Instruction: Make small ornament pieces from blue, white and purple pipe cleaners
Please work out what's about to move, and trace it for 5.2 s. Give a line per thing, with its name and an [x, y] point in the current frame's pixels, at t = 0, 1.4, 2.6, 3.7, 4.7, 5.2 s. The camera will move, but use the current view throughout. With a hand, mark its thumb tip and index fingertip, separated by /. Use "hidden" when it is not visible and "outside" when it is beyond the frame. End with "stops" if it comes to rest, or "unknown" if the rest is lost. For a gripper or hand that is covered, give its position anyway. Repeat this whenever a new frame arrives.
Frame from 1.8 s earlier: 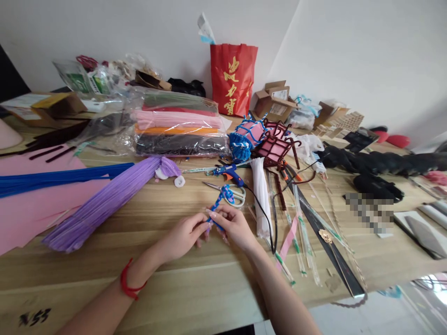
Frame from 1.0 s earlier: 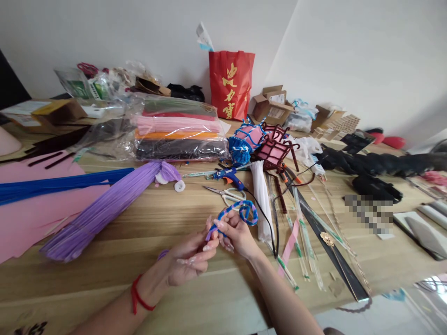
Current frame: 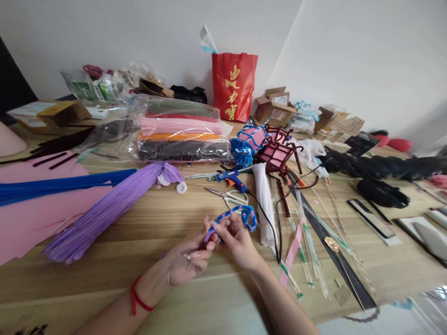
twisted blue and purple pipe cleaner spiral: [236, 210] [229, 202] [220, 196] [216, 200] [225, 203] [228, 205]
left hand: [210, 230]/[212, 236] [217, 225]/[212, 237] [216, 229]/[212, 238] [207, 219]/[207, 224] [209, 226]/[213, 221] [208, 219]/[210, 228]
right hand: [217, 226]/[220, 230] [217, 223]/[219, 224] [215, 223]/[211, 221] [203, 238]/[197, 233] [215, 223]/[208, 227] [210, 228]/[207, 232]

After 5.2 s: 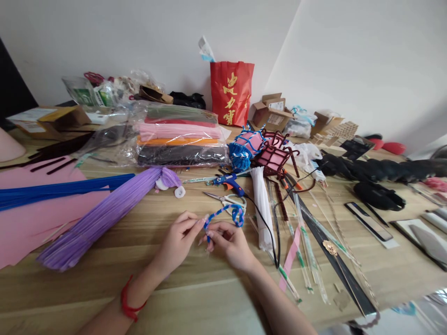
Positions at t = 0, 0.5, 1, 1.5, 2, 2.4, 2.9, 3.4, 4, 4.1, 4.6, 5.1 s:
twisted blue and purple pipe cleaner spiral: [226, 209] [220, 204] [218, 200] [231, 219] [231, 214] [228, 214] [238, 216] [239, 228] [244, 237] [245, 237] [255, 249] [250, 255]
left hand: [206, 223]/[208, 233] [204, 222]/[206, 229] [204, 223]/[202, 235] [211, 234]/[205, 250] [212, 234]/[209, 250] [210, 231]/[207, 252] [208, 225]/[206, 240] [212, 235]/[211, 240] [213, 237]/[209, 251] [211, 235]/[207, 249] [206, 227]/[200, 242] [216, 238]/[218, 241]
right hand: [208, 232]/[205, 236] [213, 236]/[201, 234] [209, 237]/[200, 237] [208, 247]/[206, 246] [215, 256]/[207, 254] [204, 248]/[202, 251] [211, 231]/[217, 237] [210, 235]/[212, 241] [212, 235]/[210, 247] [209, 236]/[208, 248] [222, 219]/[208, 247] [216, 227]/[205, 265]

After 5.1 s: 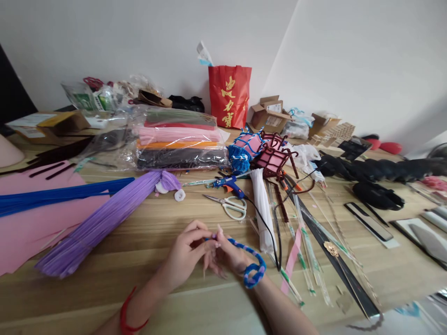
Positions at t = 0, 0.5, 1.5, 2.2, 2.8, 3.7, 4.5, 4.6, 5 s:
twisted blue and purple pipe cleaner spiral: [251, 258] [241, 238] [240, 238] [239, 238] [243, 243] [240, 242] [219, 277] [225, 274] [236, 248]
left hand: [216, 241]/[219, 245] [210, 238]/[217, 235] [209, 236]/[207, 221] [206, 239]/[218, 238] [207, 231]/[212, 237] [211, 230]/[213, 241] [208, 234]/[207, 246] [207, 232]/[207, 244] [208, 227]/[209, 236]
right hand: [217, 231]/[206, 269] [219, 221]/[219, 249] [222, 218]/[217, 248] [220, 219]/[218, 250] [220, 222]/[217, 245] [218, 226]/[220, 252] [202, 251]/[207, 256] [204, 249]/[208, 258] [217, 231]/[220, 249]

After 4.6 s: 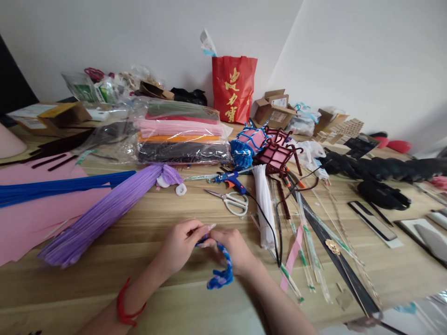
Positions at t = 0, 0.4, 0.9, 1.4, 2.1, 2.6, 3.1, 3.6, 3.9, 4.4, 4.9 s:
twisted blue and purple pipe cleaner spiral: [225, 269] [237, 244] [240, 233] [230, 242] [236, 244] [238, 230] [233, 224] [203, 229] [218, 234] [214, 199] [216, 201]
left hand: [208, 227]/[207, 239] [208, 222]/[209, 231] [203, 237]/[214, 235] [205, 235]/[214, 234] [212, 231]/[217, 227] [213, 243]/[225, 239] [221, 235]/[216, 243] [226, 249]/[224, 252] [215, 235]/[213, 240] [209, 227]/[209, 232] [211, 229]/[209, 236]
right hand: [204, 243]/[208, 252] [218, 226]/[221, 244] [219, 224]/[219, 240] [215, 225]/[216, 239] [219, 221]/[219, 238] [218, 219]/[221, 241] [216, 218]/[221, 236] [208, 231]/[217, 251] [219, 218]/[210, 242] [206, 237]/[209, 240] [216, 231]/[214, 243]

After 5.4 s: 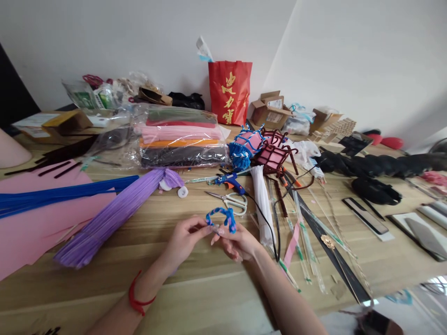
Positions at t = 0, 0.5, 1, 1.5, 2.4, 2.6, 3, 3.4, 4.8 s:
twisted blue and purple pipe cleaner spiral: [222, 215] [226, 210] [210, 207] [216, 205] [212, 222] [199, 222] [186, 229] [188, 245] [210, 244]
left hand: [215, 228]/[211, 234] [214, 227]/[213, 233] [211, 223]/[214, 224] [210, 224]/[210, 232] [210, 227]/[208, 235] [211, 225]/[212, 230] [210, 226]/[214, 225] [210, 227]/[213, 218] [212, 234]/[214, 215]
right hand: [219, 231]/[212, 241] [216, 232]/[210, 244] [218, 225]/[213, 235] [218, 229]/[213, 237] [217, 231]/[214, 237] [216, 228]/[213, 234] [211, 228]/[207, 231] stops

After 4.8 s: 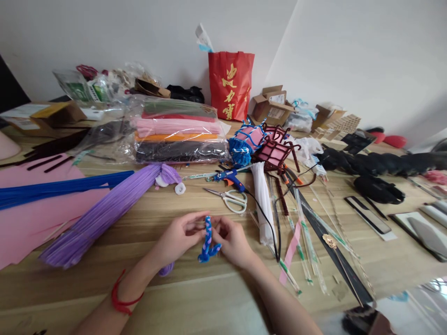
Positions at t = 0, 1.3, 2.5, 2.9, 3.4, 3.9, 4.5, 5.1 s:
twisted blue and purple pipe cleaner spiral: [207, 244] [179, 248] [205, 251] [200, 258] [197, 242] [192, 249] [193, 250] [195, 252]
left hand: [210, 234]/[212, 214] [208, 227]/[213, 219] [202, 224]/[212, 223] [204, 229]/[216, 228] [213, 233]/[218, 231] [214, 231]/[215, 236] [212, 235]/[215, 232] [209, 239]/[215, 233]
right hand: [208, 229]/[207, 229] [208, 230]/[212, 234] [214, 231]/[213, 234] [214, 237]/[208, 234] [209, 246]/[205, 239] [206, 248]/[205, 242] [201, 245]/[214, 236] [204, 245]/[217, 229]

